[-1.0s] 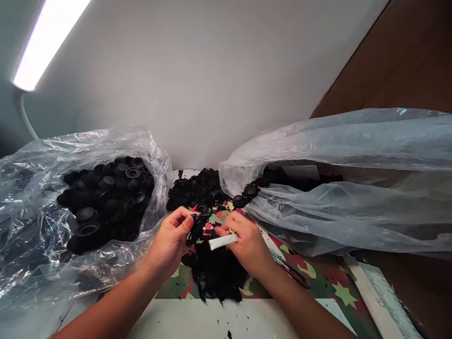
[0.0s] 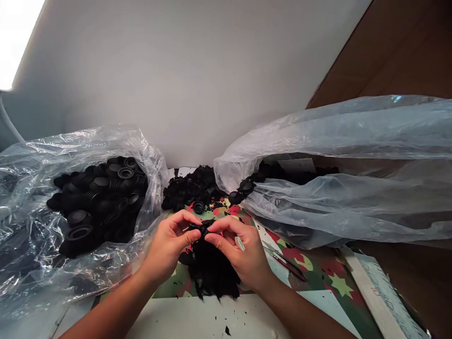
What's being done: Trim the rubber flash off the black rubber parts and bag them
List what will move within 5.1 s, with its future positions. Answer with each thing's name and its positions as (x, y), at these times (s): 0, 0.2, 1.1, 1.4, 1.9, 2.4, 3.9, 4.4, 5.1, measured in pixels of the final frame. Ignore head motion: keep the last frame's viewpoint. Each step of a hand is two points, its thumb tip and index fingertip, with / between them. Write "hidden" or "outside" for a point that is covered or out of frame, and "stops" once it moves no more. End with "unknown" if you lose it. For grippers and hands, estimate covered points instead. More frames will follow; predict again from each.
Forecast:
white-handled trimming tool: (239, 243) (221, 267) (231, 231) (238, 246) (235, 223) (272, 234) (246, 227) (228, 264) (242, 247)
black ribbed rubber part: (204, 228) (200, 230) (207, 228) (206, 231) (188, 211) (201, 222) (195, 221) (199, 227) (199, 230)
left hand: (204, 231)/(200, 227) (204, 231)/(200, 228) (208, 235)/(204, 225) (213, 238)/(209, 226) (185, 209)/(186, 207) (205, 228)/(199, 212) (198, 229)/(187, 221) (199, 215)/(195, 221) (200, 235)/(206, 222)
right hand: (207, 233)/(207, 233) (211, 231)/(205, 233) (219, 222)/(209, 216) (216, 227)/(211, 229) (218, 219)/(224, 230) (248, 214)/(219, 222) (234, 209)/(232, 219) (210, 232)/(203, 219) (218, 218)/(206, 219)

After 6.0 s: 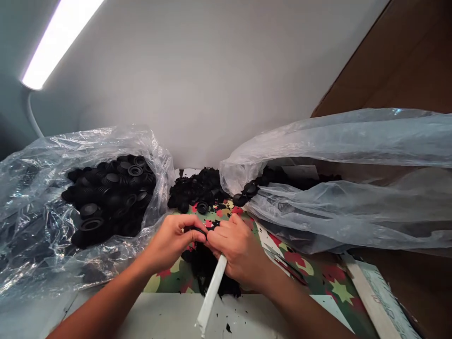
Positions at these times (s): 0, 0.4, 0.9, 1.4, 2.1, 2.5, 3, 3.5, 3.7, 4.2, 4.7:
white-handled trimming tool: (213, 292) (211, 265) (242, 231) (242, 220) (220, 210) (219, 209) (220, 184) (209, 193) (214, 195) (232, 207) (259, 234)
black ribbed rubber part: (198, 233) (184, 209) (206, 227) (203, 223) (191, 218) (189, 218) hidden hidden hidden hidden hidden
black ribbed rubber part: (203, 207) (203, 207) (203, 207) (203, 207) (203, 207) (203, 207) (203, 207) (203, 207) (204, 211) (196, 217) (199, 214)
left hand: (206, 230)/(207, 236) (184, 210)/(183, 200) (208, 236)/(206, 220) (203, 223)/(204, 215) (189, 209)/(194, 218) (187, 210)/(194, 220) (113, 169)/(125, 163) (160, 182)/(166, 177) (201, 218)/(207, 204) (190, 217)/(200, 217) (203, 220)/(200, 208)
right hand: (211, 238)/(212, 254) (202, 237)/(207, 248) (210, 225)/(211, 235) (219, 214)/(210, 235) (194, 215)/(195, 226) (192, 215)/(195, 226) (212, 188)/(209, 188) (207, 200)/(204, 197) (209, 201)/(208, 199) (221, 201)/(210, 211) (226, 209)/(224, 210)

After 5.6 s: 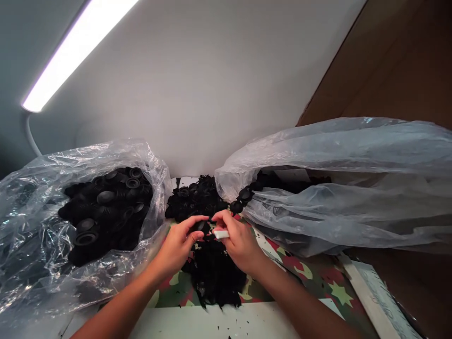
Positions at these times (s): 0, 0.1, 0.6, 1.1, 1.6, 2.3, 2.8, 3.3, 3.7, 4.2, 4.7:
white-handled trimming tool: (221, 234) (216, 240) (211, 248) (209, 270) (212, 266) (210, 282) (223, 227) (218, 249) (240, 213) (233, 216) (233, 218)
black ribbed rubber part: (203, 228) (204, 230) (200, 231) (197, 238) (200, 235) (176, 210) (197, 221) (198, 228) (197, 227) (203, 227) (202, 228)
left hand: (203, 231)/(211, 219) (201, 234)/(214, 224) (204, 230)/(207, 230) (206, 250)/(208, 243) (209, 242)/(211, 235) (186, 207)/(183, 212) (201, 218)/(199, 215) (204, 223)/(201, 227) (205, 224)/(201, 230) (207, 223)/(206, 224) (201, 219)/(204, 226)
right hand: (217, 225)/(212, 225) (212, 229)/(211, 230) (209, 227)/(211, 242) (203, 240)/(206, 251) (209, 233)/(214, 247) (207, 241)/(210, 258) (215, 225)/(210, 232) (213, 228)/(204, 228) (228, 211)/(226, 219) (207, 226)/(212, 238) (208, 226)/(211, 239)

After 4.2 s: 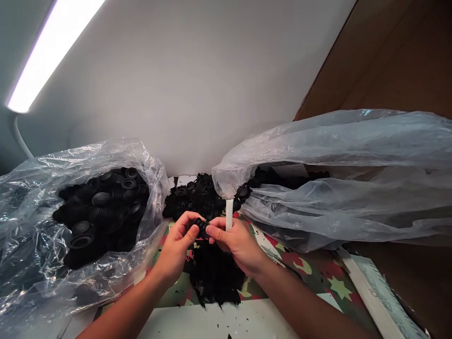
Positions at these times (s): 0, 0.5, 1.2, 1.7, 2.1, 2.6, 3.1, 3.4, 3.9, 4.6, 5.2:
white-handled trimming tool: (230, 215) (229, 217) (220, 246) (213, 249) (229, 224) (228, 228) (223, 227) (210, 245) (200, 265) (262, 239) (242, 228)
left hand: (203, 223)/(202, 224) (196, 219)/(201, 226) (198, 220)/(195, 232) (200, 228)/(197, 229) (199, 226)/(197, 230) (201, 224)/(210, 218) (202, 234)/(207, 218) (194, 235)/(210, 228) (198, 223)/(200, 231) (193, 223)/(196, 223) (193, 225)/(199, 222)
right hand: (203, 226)/(209, 238) (204, 227)/(208, 239) (205, 233)/(200, 235) (212, 232)/(205, 241) (218, 222)/(217, 228) (211, 228)/(208, 226) (215, 222)/(210, 224) (206, 231)/(211, 234) (202, 237)/(204, 249) (236, 215)/(215, 227) (237, 222)/(217, 228)

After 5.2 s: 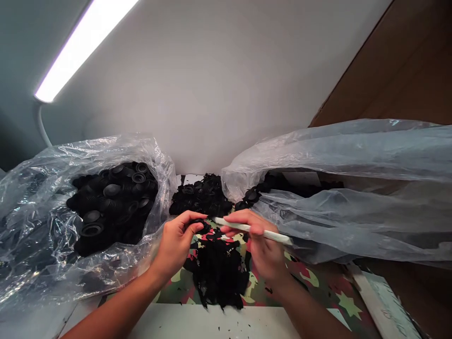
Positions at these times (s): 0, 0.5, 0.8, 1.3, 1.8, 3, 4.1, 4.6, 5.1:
white-handled trimming tool: (253, 230) (248, 267) (246, 267) (244, 244) (249, 257) (243, 271) (254, 215) (278, 232) (250, 272)
black ribbed rubber part: (201, 226) (203, 228) (202, 229) (201, 229) (204, 227) (203, 227) (213, 225) (209, 227) (204, 231)
left hand: (200, 223)/(206, 220) (202, 224)/(201, 227) (202, 226)/(202, 230) (203, 226)/(202, 230) (202, 223)/(200, 226) (201, 222)/(199, 227) (214, 228)/(210, 217) (213, 230)/(213, 224) (208, 230)/(210, 229)
right hand: (249, 224)/(226, 227) (217, 234)/(215, 239) (216, 235)/(213, 240) (225, 219)/(219, 223) (217, 233)/(215, 238) (217, 232)/(211, 239) (220, 220)/(223, 236) (250, 207)/(226, 223) (216, 237)/(212, 243)

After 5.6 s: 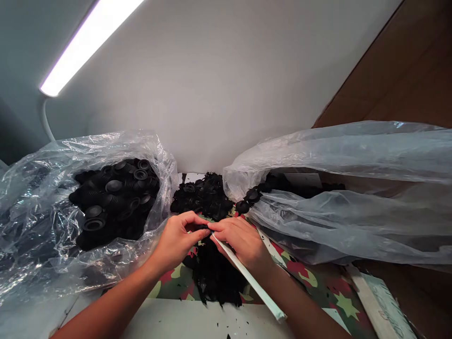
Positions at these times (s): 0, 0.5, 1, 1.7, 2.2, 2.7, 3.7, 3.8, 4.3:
white-handled trimming tool: (247, 275) (246, 276) (259, 237) (243, 229) (234, 224) (233, 218) (231, 207) (231, 207) (248, 232)
black ribbed rubber part: (203, 229) (201, 229) (203, 232) (200, 215) (200, 216) hidden hidden hidden hidden
left hand: (208, 230)/(211, 230) (207, 231)/(211, 231) (214, 235)/(212, 233) (198, 210)/(210, 206) (200, 211)/(205, 206) (116, 166)/(122, 159) (217, 228)/(220, 207) (214, 222)/(217, 208) (203, 212)/(205, 200)
right hand: (215, 235)/(212, 244) (213, 236)/(211, 244) (225, 219)/(223, 225) unknown

